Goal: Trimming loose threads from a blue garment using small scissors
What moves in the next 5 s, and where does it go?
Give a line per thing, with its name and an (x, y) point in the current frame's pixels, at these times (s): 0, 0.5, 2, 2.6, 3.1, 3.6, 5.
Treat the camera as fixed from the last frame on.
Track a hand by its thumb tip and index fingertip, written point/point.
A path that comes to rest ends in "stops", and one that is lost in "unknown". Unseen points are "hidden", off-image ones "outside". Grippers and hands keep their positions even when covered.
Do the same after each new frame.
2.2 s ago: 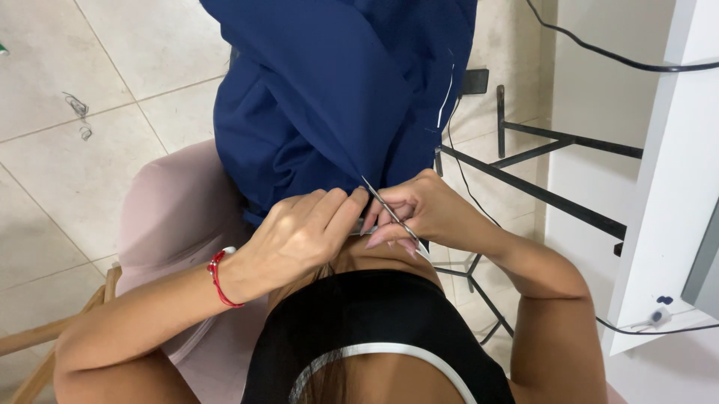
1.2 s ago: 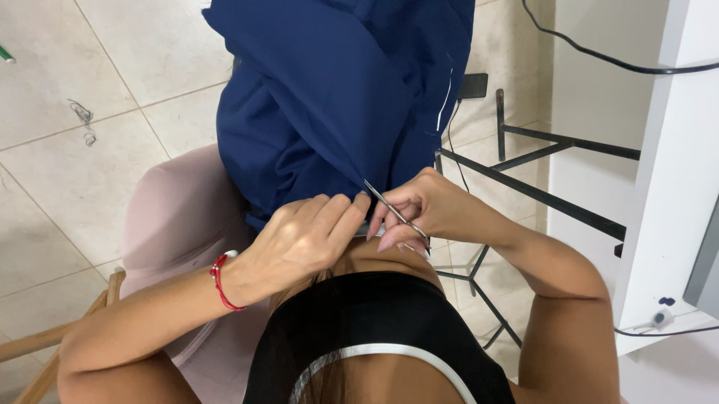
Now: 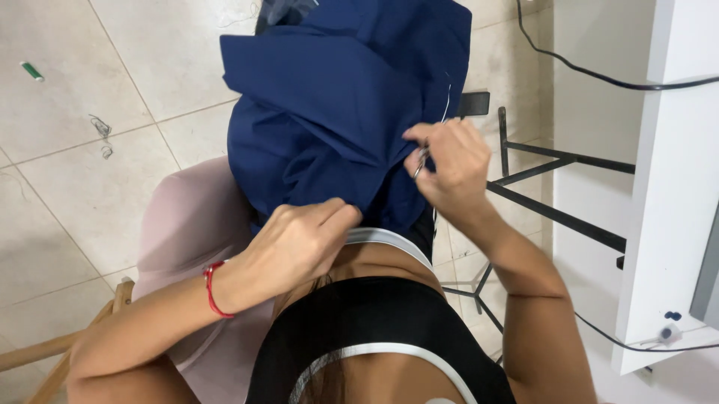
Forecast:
navy blue garment: (351, 112) (360, 106) (380, 83) stops
small metal scissors: (422, 160) (426, 184) (406, 208) (397, 202) (398, 207) (396, 204) (395, 195)
left hand: (353, 221)/(346, 234) (235, 41)/(221, 49) (371, 174)/(378, 174) (373, 187)/(389, 174) (372, 190)/(390, 176) (374, 189)/(392, 175) (370, 195)/(394, 181)
right hand: (416, 142)/(405, 142) (420, 163)/(412, 167) (393, 243)/(382, 230) (377, 229)/(382, 220) (380, 239)/(380, 226) (372, 227)/(380, 220) (375, 221)/(381, 218)

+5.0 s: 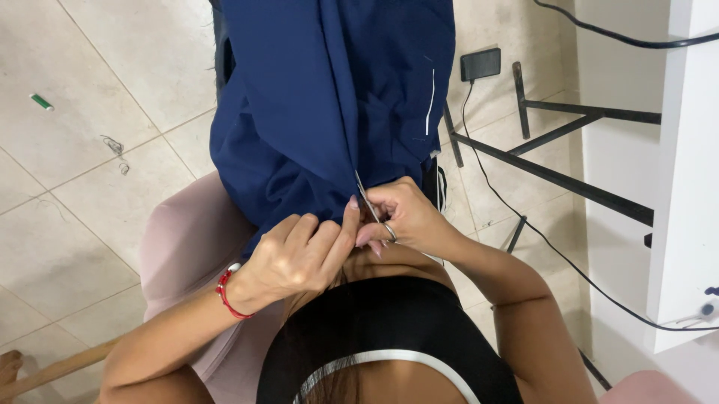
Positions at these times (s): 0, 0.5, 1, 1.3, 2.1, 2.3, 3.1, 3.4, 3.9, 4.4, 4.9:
small metal scissors: (373, 209) (375, 212) (409, 177) (408, 186) (373, 231) (369, 216) (364, 211) stops
left hand: (328, 230)/(359, 205) (325, 212)/(346, 201) (298, 204)/(312, 192) (335, 194)/(310, 162) (341, 189)/(345, 183) (340, 191)/(344, 185) (331, 199)/(343, 194) stops
right hand: (351, 241)/(361, 233) (346, 253)/(355, 218) (380, 155)/(384, 155) (379, 162)/(375, 164) (353, 282)/(350, 261) (350, 257)/(350, 245) (342, 247)/(350, 238) (338, 244)/(349, 236) stops

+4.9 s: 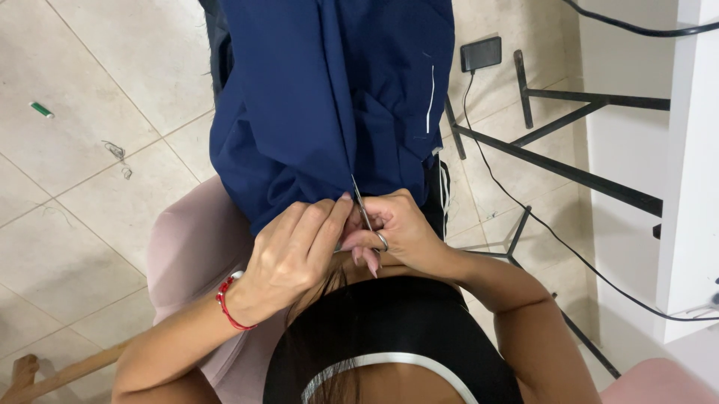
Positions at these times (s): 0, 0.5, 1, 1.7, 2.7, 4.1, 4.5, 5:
small metal scissors: (365, 213) (366, 212) (378, 190) (411, 190) (373, 217) (378, 210) (379, 209) (378, 204)
left hand: (331, 213)/(346, 205) (335, 213)/(348, 205) (321, 199)/(334, 195) (341, 171)/(345, 173) (332, 196)/(351, 188) (347, 214)/(361, 196) (343, 210)/(362, 194) (341, 209)/(364, 192)
right hand: (339, 248)/(351, 246) (338, 242)/(350, 241) (346, 175)/(351, 168) (382, 171)/(386, 171) (349, 252)/(353, 241) (355, 243)/(363, 237) (355, 242)/(367, 232) (356, 236)/(366, 229)

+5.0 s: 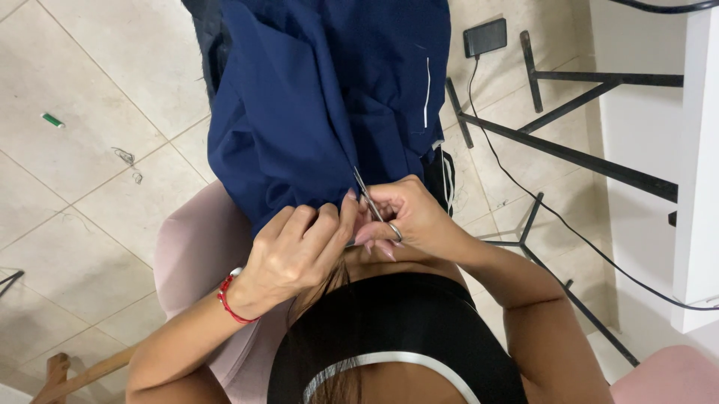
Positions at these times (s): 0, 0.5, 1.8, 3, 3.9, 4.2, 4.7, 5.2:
navy blue garment: (327, 99) (326, 97) (329, 100) (331, 104) (311, 98) (310, 97) (293, 97) (299, 97)
small metal scissors: (373, 205) (385, 206) (404, 157) (395, 204) (404, 149) (380, 201) (363, 173) (359, 168)
left hand: (328, 217)/(354, 197) (324, 207)/(342, 198) (259, 202)/(272, 198) (252, 157)/(229, 158) (324, 154)/(328, 143) (318, 157)/(327, 151) (314, 156)/(327, 156) (328, 155)/(328, 159)
right hand: (351, 239)/(362, 231) (353, 229)/(366, 213) (375, 126)/(383, 133) (360, 183)/(370, 181) (368, 151)/(382, 120) (367, 250)/(359, 209) (348, 207)/(346, 193) (342, 204)/(348, 186)

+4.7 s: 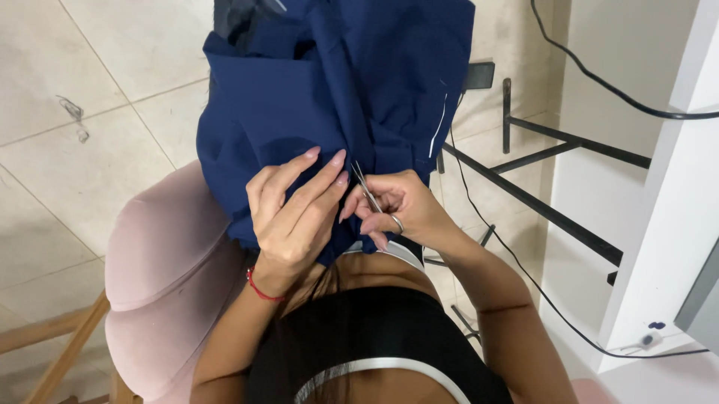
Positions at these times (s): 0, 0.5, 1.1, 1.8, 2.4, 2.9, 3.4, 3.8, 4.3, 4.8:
navy blue garment: (333, 117) (330, 114) (331, 117) (331, 117) (344, 125) (353, 131) (345, 135) (339, 141) stops
small metal scissors: (373, 199) (370, 192) (372, 192) (375, 189) (374, 192) (381, 210) (385, 234) (386, 239) (383, 229) (386, 235)
left hand: (342, 180)/(351, 181) (356, 182)/(352, 184) (343, 187)/(356, 187) (344, 194)/(358, 192) (350, 66)/(302, 53) (315, 156)/(282, 115) (345, 232)/(365, 210) (347, 233)/(358, 214) (348, 234)/(362, 208) (350, 236)/(364, 210)
right hand: (354, 230)/(351, 214) (348, 225)/(354, 208) (346, 223)/(358, 207) (349, 220)/(358, 200) (341, 226)/(375, 208) (350, 251)/(376, 221) (355, 274)/(371, 242) (365, 291)/(380, 250) (346, 263)/(387, 232) (353, 273)/(391, 246)

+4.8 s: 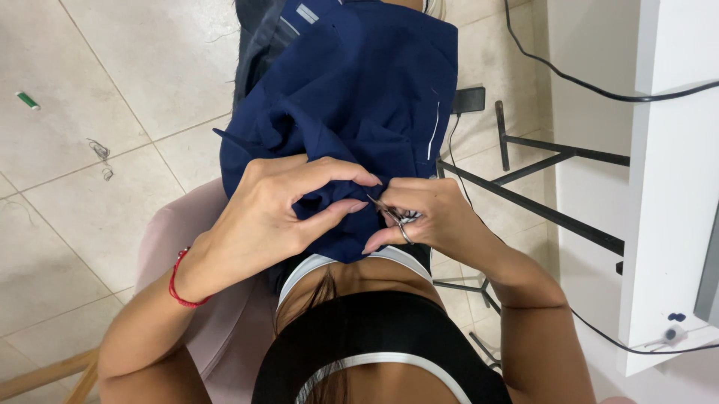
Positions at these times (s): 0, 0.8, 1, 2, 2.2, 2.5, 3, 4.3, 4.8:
left hand: (360, 204)/(371, 178) (360, 202)/(370, 177) (360, 203)/(371, 178) (363, 212)/(382, 163) (364, 215)/(385, 166) (367, 219)/(381, 149) (346, 195)/(352, 137) (348, 202)/(351, 138) (349, 208)/(361, 143)
right hand: (364, 252)/(398, 224) (366, 249)/(401, 223) (363, 249)/(399, 225) (364, 252)/(395, 227) (365, 253)/(395, 226) (365, 249)/(392, 222) (367, 252)/(382, 224) stops

